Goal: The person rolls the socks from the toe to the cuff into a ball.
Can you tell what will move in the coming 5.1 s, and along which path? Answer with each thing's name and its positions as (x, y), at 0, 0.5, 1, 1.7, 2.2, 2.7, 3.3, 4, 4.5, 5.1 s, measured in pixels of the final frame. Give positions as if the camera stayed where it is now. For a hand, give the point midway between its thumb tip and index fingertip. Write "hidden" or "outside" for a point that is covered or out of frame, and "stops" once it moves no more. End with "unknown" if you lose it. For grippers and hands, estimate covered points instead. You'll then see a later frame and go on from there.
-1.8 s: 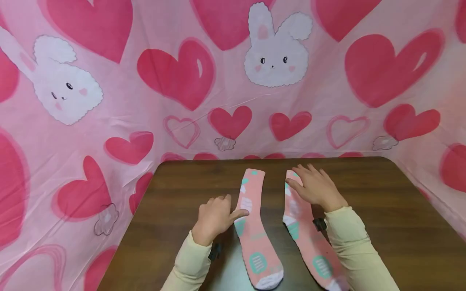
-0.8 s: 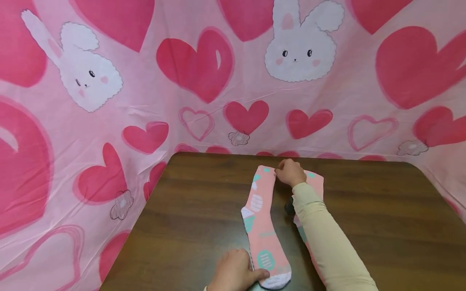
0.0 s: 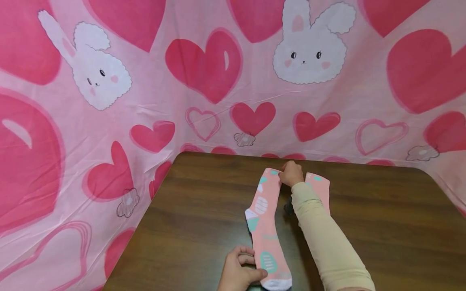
pink patterned sock: (265, 227) (269, 226) (282, 225) (324, 229) (332, 232) (329, 232) (328, 234) (349, 232) (349, 232) (343, 236)
left hand: (262, 267) (268, 267) (285, 266) (333, 277) (346, 281) (340, 279) (339, 280) (337, 254) (366, 270) outside
right hand: (282, 174) (280, 172) (287, 167) (325, 169) (334, 171) (332, 175) (330, 179) (350, 162) (387, 221) outside

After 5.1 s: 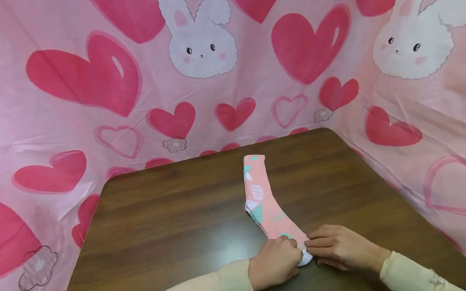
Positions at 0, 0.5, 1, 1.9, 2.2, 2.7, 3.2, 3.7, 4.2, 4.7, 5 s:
pink patterned sock: (268, 211) (268, 210) (266, 209) (264, 208) (264, 207) (264, 206) (263, 203) stops
pink patterned sock: hidden hidden (293, 246) (290, 239) (291, 240) (292, 241) (281, 231) (278, 230) (279, 227) stops
left hand: (298, 273) (298, 260) (291, 250) unknown
right hand: (313, 260) (309, 256) (301, 246) (298, 248) (298, 249) (297, 242) (289, 229) (284, 224) (287, 230) (289, 236) (290, 235)

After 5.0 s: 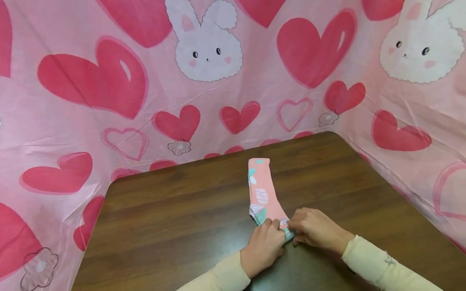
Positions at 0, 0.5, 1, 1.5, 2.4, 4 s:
pink patterned sock: (287, 231) (285, 229) (280, 226) (279, 224) (279, 222) (271, 217)
left hand: (281, 247) (275, 241) (269, 229) (276, 230) (274, 229) unknown
right hand: (295, 240) (289, 231) (283, 220) (282, 221) (287, 229) (280, 222)

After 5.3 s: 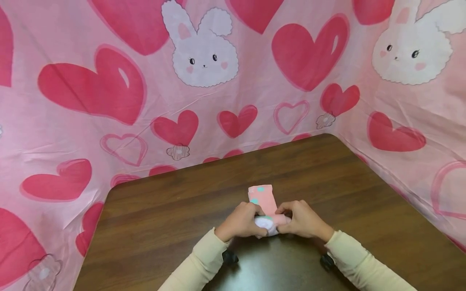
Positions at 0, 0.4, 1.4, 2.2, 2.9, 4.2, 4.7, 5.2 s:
pink patterned sock: (267, 210) (267, 219) (264, 216) (267, 221) (264, 227) (268, 213) (262, 198) (263, 196)
pink patterned sock: (271, 224) (270, 228) (270, 228) (268, 224) (266, 228) (268, 213) (262, 198) (263, 196)
left hand: (266, 231) (264, 227) (264, 237) (262, 233) (264, 227) (265, 211) (258, 198) (257, 197)
right hand: (279, 224) (277, 223) (277, 233) (274, 227) (267, 218) (275, 207) (279, 190) (266, 195)

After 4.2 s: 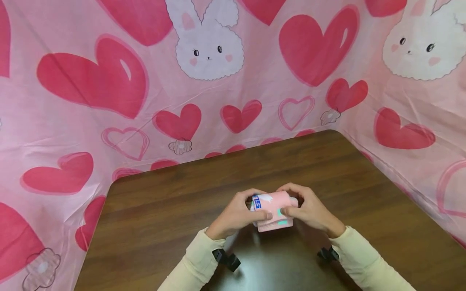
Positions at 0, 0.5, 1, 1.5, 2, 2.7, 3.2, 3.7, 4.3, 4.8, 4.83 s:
pink patterned sock: (273, 210) (267, 195) (268, 194) (276, 187) (283, 191) (281, 198) (273, 209) (271, 211) (269, 204) stops
pink patterned sock: (273, 210) (267, 195) (268, 194) (276, 187) (283, 191) (281, 198) (273, 209) (271, 211) (269, 204) stops
left hand: (270, 209) (263, 196) (262, 195) (268, 196) (265, 200) (275, 202) (270, 194) (274, 199) (270, 195) (264, 206) (263, 206)
right hand: (280, 205) (284, 188) (271, 193) (277, 191) (287, 189) (281, 200) (274, 215) (272, 212) (266, 212) (277, 204) (277, 204)

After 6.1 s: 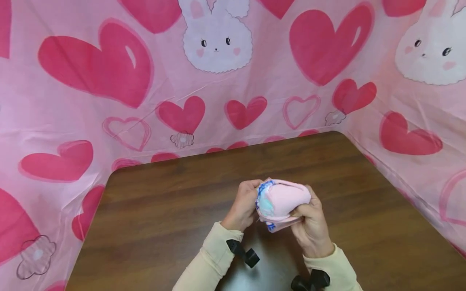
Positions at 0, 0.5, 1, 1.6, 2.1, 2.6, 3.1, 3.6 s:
pink patterned sock: (282, 202) (267, 183) (271, 178) (253, 177) (269, 178) (269, 183) (269, 184) hidden
pink patterned sock: (282, 202) (267, 183) (271, 178) (253, 177) (269, 178) (269, 183) (269, 184) hidden
left hand: (273, 187) (275, 184) (271, 184) (253, 173) (264, 185) stops
right hand: (294, 201) (282, 176) (288, 179) (274, 196) (282, 187) (291, 179) (281, 187) unknown

